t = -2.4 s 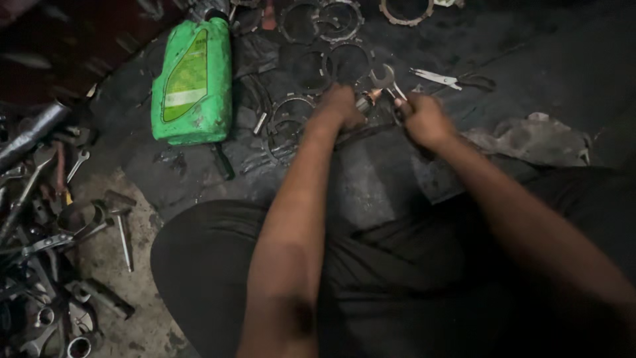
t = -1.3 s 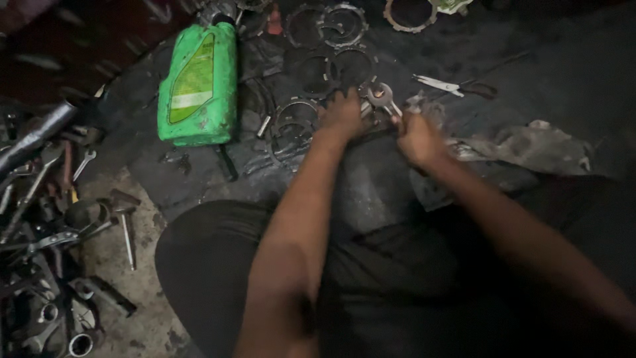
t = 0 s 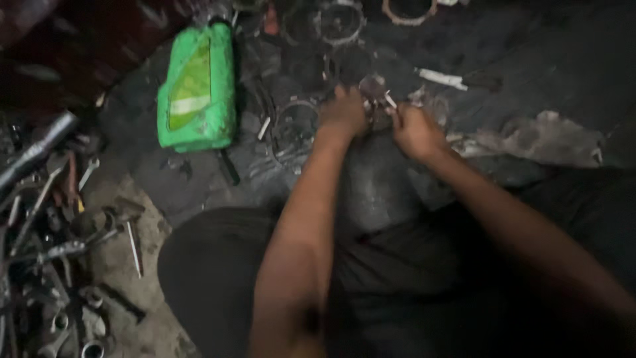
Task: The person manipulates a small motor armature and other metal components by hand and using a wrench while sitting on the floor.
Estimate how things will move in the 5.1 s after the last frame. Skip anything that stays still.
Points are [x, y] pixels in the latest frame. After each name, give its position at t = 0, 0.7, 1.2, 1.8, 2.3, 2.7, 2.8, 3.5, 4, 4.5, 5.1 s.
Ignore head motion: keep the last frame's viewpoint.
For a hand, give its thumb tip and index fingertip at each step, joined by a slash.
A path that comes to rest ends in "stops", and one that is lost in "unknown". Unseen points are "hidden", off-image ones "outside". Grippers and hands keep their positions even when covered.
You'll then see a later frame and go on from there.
large silver open-ended wrench: [396, 111] [406, 115] [465, 64] [417, 95] [408, 97] [427, 82] [455, 84] [427, 77] [494, 48] [414, 102] [403, 95]
left hand: [366, 113]/[352, 91] [366, 112]/[353, 91] [372, 107]/[347, 95] [365, 125]/[350, 91] [367, 126]/[354, 88] [367, 126]/[348, 91] [367, 124]/[348, 93] [369, 110]/[349, 90] [362, 129]/[344, 88] [366, 116]/[343, 91] [365, 115]/[347, 91]
right hand: [394, 114]/[399, 120] [397, 113]/[401, 125] [459, 53]/[450, 73] [408, 87]/[418, 83] [402, 92]/[399, 103] [430, 72]/[433, 71] [433, 77]/[428, 76] [419, 77]/[412, 87] [481, 36]/[480, 29] [416, 107]/[411, 94] [407, 99]/[406, 94]

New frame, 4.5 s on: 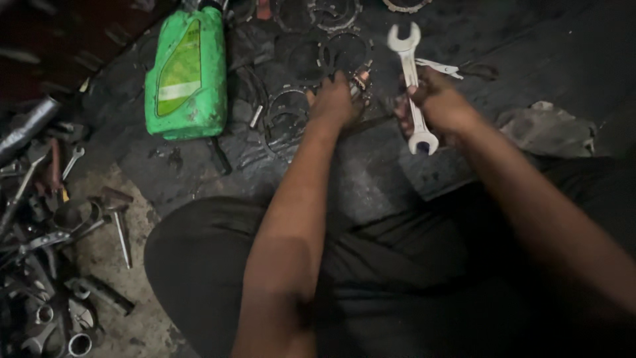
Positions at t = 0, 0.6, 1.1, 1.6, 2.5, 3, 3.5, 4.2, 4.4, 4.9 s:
large silver open-ended wrench: [412, 89] [402, 82] [426, 73] [421, 73] [450, 45] [446, 52] [412, 75] [397, 78] [391, 105] [432, 45]
left hand: [364, 105]/[341, 79] [363, 103]/[345, 79] [358, 107]/[340, 77] [361, 113]/[337, 70] [363, 99]/[330, 63] [345, 98]/[337, 81] [347, 104]/[338, 74] [344, 97]/[338, 75] [342, 95]/[339, 79] [340, 93]/[338, 80]
right hand: [415, 94]/[409, 82] [406, 86]/[405, 81] [398, 91]/[397, 69] [414, 69]/[413, 80] [443, 34]/[442, 48] [438, 44]/[436, 58] [410, 72]/[405, 83] [395, 79]/[400, 86] [390, 113]/[388, 105] [422, 64]/[422, 65]

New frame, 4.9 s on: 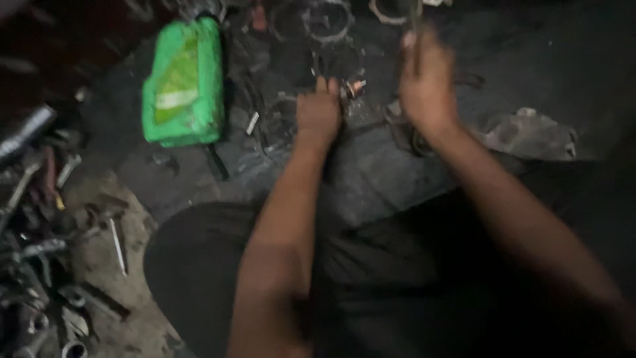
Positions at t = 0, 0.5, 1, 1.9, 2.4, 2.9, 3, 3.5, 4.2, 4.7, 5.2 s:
large silver open-ended wrench: [416, 55] [378, 112] [430, 82] [387, 89] [433, 64] [416, 75] [417, 69] [377, 104] [414, 82] [375, 112] [413, 80]
small motor armature with copper end: [345, 92] [345, 90] [344, 99] [341, 109] [344, 100] stops
left hand: [332, 99]/[330, 88] [333, 98]/[331, 81] [340, 122]/[331, 86] [330, 123]/[327, 95] [336, 118]/[330, 92] [344, 110]/[335, 84] [349, 107]/[336, 89] [344, 111]/[341, 81] [348, 109]/[336, 82] [348, 109]/[335, 86] [342, 119]/[337, 89]
right hand: [407, 71]/[407, 73] [368, 110]/[378, 115] [425, 84]/[430, 81] [386, 91]/[386, 93] [424, 59]/[421, 76] [411, 67]/[406, 82] [413, 66]/[407, 80] [368, 103]/[382, 117] [403, 77]/[394, 87] [369, 106]/[372, 118] [382, 87]/[378, 99]

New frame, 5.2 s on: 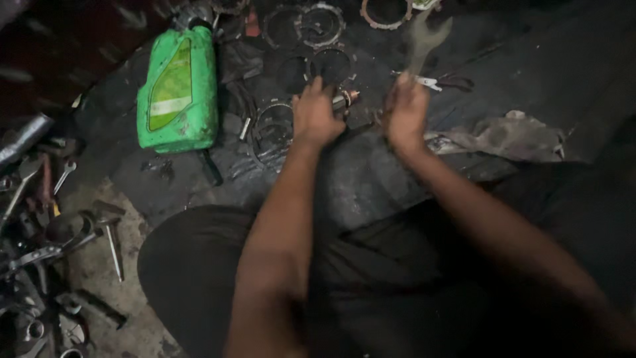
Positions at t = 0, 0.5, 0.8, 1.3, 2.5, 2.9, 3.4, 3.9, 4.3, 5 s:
large silver open-ended wrench: [409, 84] [426, 78] [402, 87] [401, 89] [382, 95] [379, 106] [420, 78] [368, 104] [394, 79] [403, 95]
left hand: [337, 122]/[333, 91] [344, 105]/[331, 72] [343, 111]/[336, 94] [341, 103]/[331, 92] [331, 91]/[326, 95] [332, 93]/[326, 98] [333, 94]/[325, 100] [329, 93]/[323, 98] [332, 95]/[325, 97] [329, 116]/[323, 95]
right hand: [378, 90]/[373, 102] [416, 66]/[416, 78] [392, 85]/[391, 92] [396, 83]/[401, 86] [379, 88]/[385, 95] [374, 109]/[378, 113] [400, 89]/[393, 97] [363, 99]/[368, 112] [385, 72]/[372, 82] [402, 99]/[394, 96]

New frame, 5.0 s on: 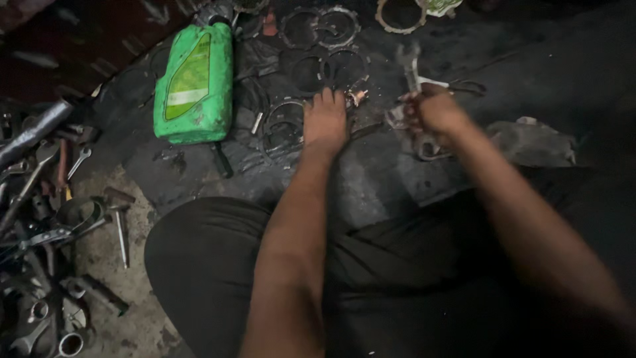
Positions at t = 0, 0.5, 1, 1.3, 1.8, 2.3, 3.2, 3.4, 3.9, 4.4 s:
large silver open-ended wrench: [416, 96] [391, 119] [415, 69] [399, 80] [419, 73] [393, 82] [417, 80] [389, 122] [415, 87] [439, 81]
small motor armature with copper end: [349, 100] [348, 99] [350, 108] [352, 104] [351, 87] [354, 96] [354, 106] [354, 107] [355, 104] [350, 104]
left hand: [342, 115]/[337, 94] [340, 107]/[338, 97] [343, 117]/[339, 102] [344, 112]/[341, 92] [345, 94]/[340, 73] [350, 108]/[344, 84] [350, 120]/[343, 99] [353, 125]/[344, 99] [352, 126]/[341, 93] [343, 114]/[336, 85]
right hand: [415, 101]/[407, 98] [387, 119]/[393, 121] [405, 82]/[407, 86] [395, 78]/[397, 78] [404, 73]/[404, 72] [386, 75]/[391, 85] [409, 85]/[409, 89] [392, 110]/[396, 115] [405, 89]/[400, 97] [432, 74]/[430, 91]

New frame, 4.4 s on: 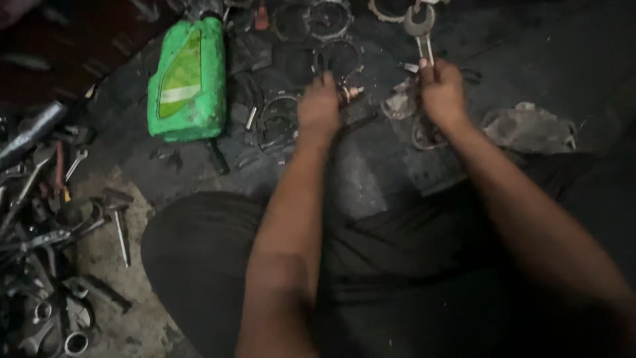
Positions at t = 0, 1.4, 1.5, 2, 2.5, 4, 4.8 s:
large silver open-ended wrench: [428, 70] [398, 80] [371, 111] [381, 96] [399, 79] [401, 87] [415, 60]
left hand: [334, 107]/[326, 78] [336, 116]/[330, 90] [345, 127]/[331, 95] [340, 115]/[329, 85] [343, 112]/[316, 81] [342, 102]/[328, 84] [348, 101]/[328, 85]
right hand: [421, 62]/[420, 79] [386, 86]/[386, 96] [364, 98]/[371, 109] [375, 96]/[372, 102] [392, 78]/[387, 80] [394, 94]/[391, 99] [411, 63]/[408, 72]

